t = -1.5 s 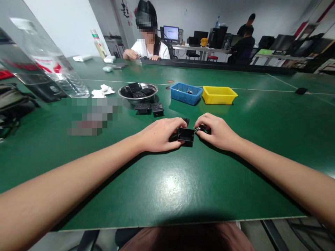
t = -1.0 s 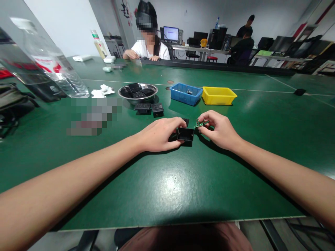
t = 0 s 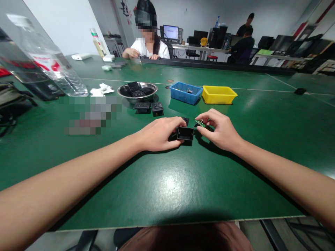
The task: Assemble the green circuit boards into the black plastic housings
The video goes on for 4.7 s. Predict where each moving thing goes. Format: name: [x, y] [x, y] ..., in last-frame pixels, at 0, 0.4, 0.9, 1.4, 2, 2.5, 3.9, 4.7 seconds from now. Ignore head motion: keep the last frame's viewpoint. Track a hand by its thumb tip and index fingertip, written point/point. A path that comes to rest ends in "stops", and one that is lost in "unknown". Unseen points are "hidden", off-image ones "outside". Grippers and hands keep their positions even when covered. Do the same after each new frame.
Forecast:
green circuit board: [201, 123] [200, 124] [201, 124] [201, 127] [199, 131] [199, 131] [200, 132] [201, 133]
right hand: [198, 128]/[196, 124] [198, 128]/[196, 124] [199, 128]/[196, 123] [197, 131]/[195, 127] [194, 134]/[194, 132] [194, 134]/[194, 132] [193, 136]/[193, 133] [192, 138]/[193, 132]

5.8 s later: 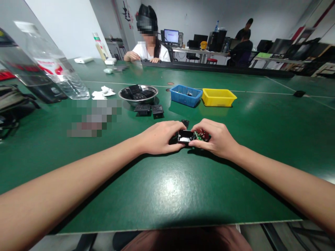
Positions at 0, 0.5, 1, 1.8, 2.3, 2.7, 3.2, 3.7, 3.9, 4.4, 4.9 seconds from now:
black plastic housing: [185, 137] [185, 136] [186, 136] [188, 139] [187, 138] [186, 136] [185, 135] [180, 129] [180, 130] [175, 119] [184, 135]
green circuit board: [199, 137] [199, 136] [203, 129] [190, 138] [188, 136] [187, 135] [186, 134] [180, 127] [181, 127] [183, 131] [186, 136]
flat black plastic lid: [186, 123] [186, 123] [186, 123] [186, 123] [186, 123] [186, 123] [186, 123] [192, 128] [193, 130] [194, 132] hidden
left hand: [183, 144]/[185, 135] [184, 144]/[185, 135] [182, 143]/[184, 133] [185, 145]/[185, 137] [186, 145]/[186, 136] [186, 146]/[186, 136] [182, 142]/[183, 133] [178, 136]/[178, 125] [179, 135]/[179, 127] [174, 111]/[171, 119] [190, 144]/[187, 134]
right hand: [187, 145]/[192, 136] [187, 145]/[191, 135] [195, 138]/[195, 125] [191, 144]/[190, 137] [193, 142]/[193, 140] [193, 142]/[193, 139] [194, 135]/[190, 128] [191, 137]/[189, 132] [191, 136]/[186, 128] [193, 135]/[191, 132] [190, 140]/[189, 138]

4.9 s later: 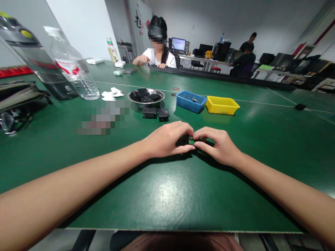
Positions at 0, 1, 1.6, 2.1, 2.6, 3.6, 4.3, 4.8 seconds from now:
black plastic housing: [189, 140] [192, 136] [194, 138] [194, 138] [187, 139] [184, 136] [188, 138] [188, 144]
green circuit board: [191, 141] hidden hidden hidden [188, 137] [185, 132] [188, 137] [187, 136]
left hand: [195, 149]/[192, 139] [194, 143]/[195, 132] [195, 144]/[197, 132] [197, 146]/[197, 134] [197, 145]/[195, 138] [189, 141]/[185, 137] [195, 144]/[196, 133] [194, 141]/[195, 143]
right hand: [195, 145]/[193, 143] [203, 136]/[199, 133] [200, 140]/[200, 135] [201, 139]/[202, 137] [197, 141]/[191, 140] [204, 133]/[196, 131] [202, 137]/[197, 136] [201, 141]/[200, 141]

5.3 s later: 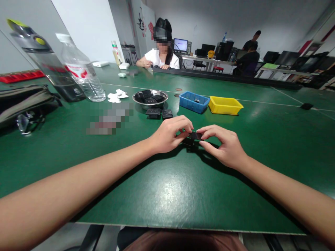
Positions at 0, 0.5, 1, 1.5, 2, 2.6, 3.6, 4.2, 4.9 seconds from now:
black plastic housing: [190, 142] [188, 137] [189, 136] [196, 142] [198, 140] [193, 141] [177, 117] [174, 116] [174, 116]
flat black plastic lid: [196, 136] [192, 152] [193, 152] [201, 138] [199, 137] [193, 138] [177, 115] [174, 113] [174, 113]
left hand: [188, 132]/[189, 137] [181, 132]/[185, 127] [186, 142]/[185, 136] [193, 148]/[192, 138] [195, 144]/[194, 136] [192, 145]/[191, 139] [100, 97]/[98, 107] [115, 113]/[103, 103] [117, 117]/[108, 108]
right hand: [202, 143]/[203, 143] [197, 146]/[198, 145] [199, 154]/[192, 152] [206, 132]/[202, 132] [202, 131]/[199, 130] [197, 146]/[197, 144] [184, 126]/[183, 117] [185, 131]/[187, 135] [185, 131]/[187, 134]

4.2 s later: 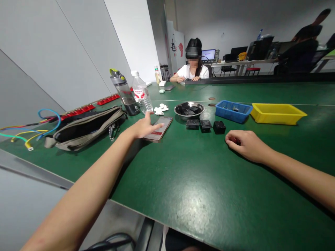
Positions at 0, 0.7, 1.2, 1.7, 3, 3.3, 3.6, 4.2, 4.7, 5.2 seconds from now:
smartphone: [159, 129] [157, 126] [152, 125] [148, 125] stops
steel bowl of black housings: [189, 111] [189, 111] [189, 111] [189, 111] [204, 108] [210, 115] [212, 117] [212, 113] [216, 116] [191, 101]
black plastic housing: hidden hidden hidden hidden hidden hidden hidden hidden [213, 124] [227, 135]
left hand: [163, 123]/[153, 115] [163, 126]/[155, 118] [162, 124]/[155, 115] [200, 128]/[200, 120] [190, 122]/[191, 119] [195, 125]/[198, 124] [194, 126]/[198, 125] [192, 125]/[198, 123] [194, 126]/[199, 125] [185, 114]/[184, 111]
right hand: [226, 141]/[228, 145] [227, 140]/[228, 144] [227, 139]/[227, 138] [213, 127]/[210, 121] [215, 116]/[212, 108] [213, 119]/[211, 113] [212, 129]/[210, 120] [214, 128]/[214, 122] [210, 132]/[206, 122] [220, 136]/[220, 134]

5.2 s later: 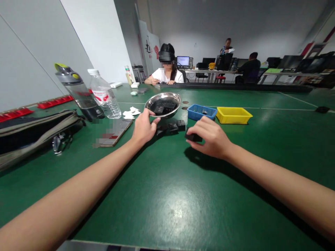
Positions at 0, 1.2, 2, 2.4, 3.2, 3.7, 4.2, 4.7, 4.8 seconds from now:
steel bowl of black housings: [163, 106] [163, 113] stops
black plastic housing: [194, 138] [197, 156] stops
green circuit board: hidden [202, 118] [202, 118] [202, 118] [201, 115] [196, 137] [195, 141] stops
yellow plastic tray: [233, 115] [233, 115] [233, 115] [233, 115] [233, 115] [233, 115] [236, 115] [213, 117] [210, 118]
left hand: [157, 119]/[155, 116] [157, 119]/[155, 115] [202, 123]/[199, 121] [195, 123]/[194, 123] [197, 119]/[200, 120] [197, 136]/[197, 134] [197, 139]/[197, 138] stops
right hand: [188, 139]/[189, 138] [210, 125]/[216, 123] [214, 127]/[217, 128] [213, 128]/[216, 129] [212, 127]/[214, 126] [219, 121]/[219, 112] [227, 120]/[232, 119] [212, 132]/[212, 130] [210, 133]/[210, 132]

